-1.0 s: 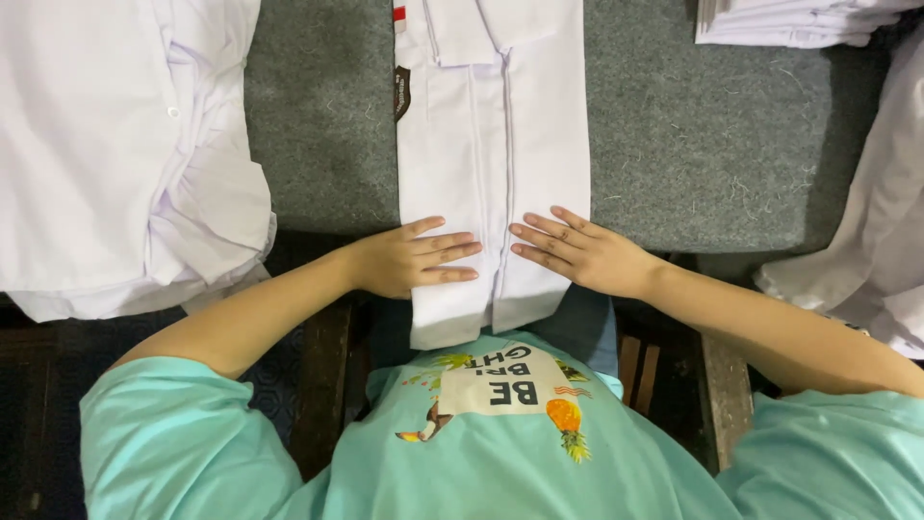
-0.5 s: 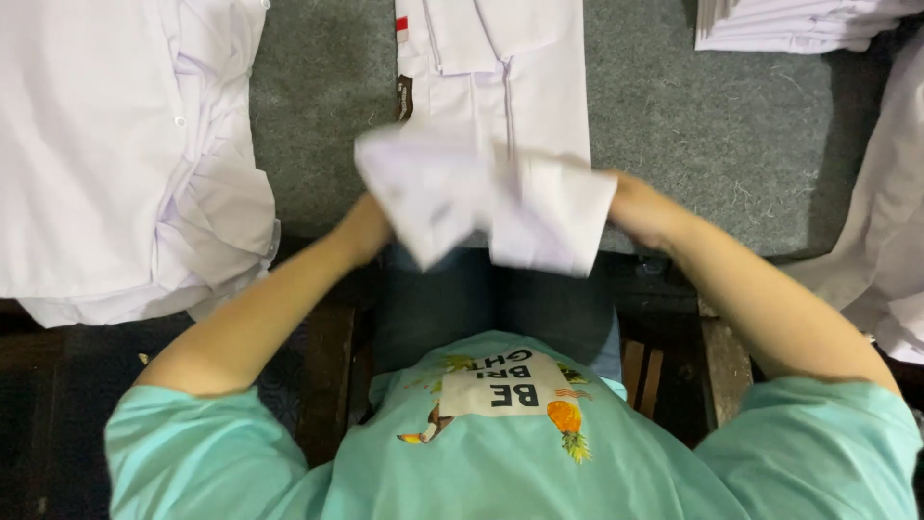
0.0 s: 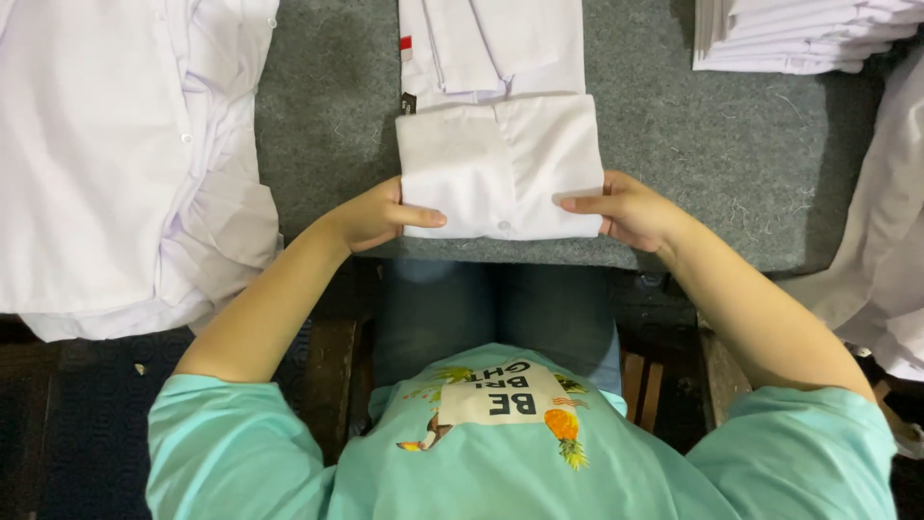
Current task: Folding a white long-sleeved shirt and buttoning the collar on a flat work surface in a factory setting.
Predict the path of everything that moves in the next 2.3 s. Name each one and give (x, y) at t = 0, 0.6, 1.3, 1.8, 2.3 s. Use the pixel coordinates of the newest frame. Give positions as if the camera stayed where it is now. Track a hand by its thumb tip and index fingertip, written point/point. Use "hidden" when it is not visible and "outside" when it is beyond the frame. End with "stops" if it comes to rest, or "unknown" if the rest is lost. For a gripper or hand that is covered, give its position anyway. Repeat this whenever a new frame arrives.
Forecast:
left hand: (451, 222)/(465, 183) (457, 194)/(465, 192) (453, 176)/(422, 104) (470, 137)/(472, 122) (471, 122)/(477, 124)
right hand: (559, 201)/(549, 186) (552, 206)/(542, 197) (568, 156)/(574, 138) (520, 209)/(514, 175) (512, 221)/(509, 186)

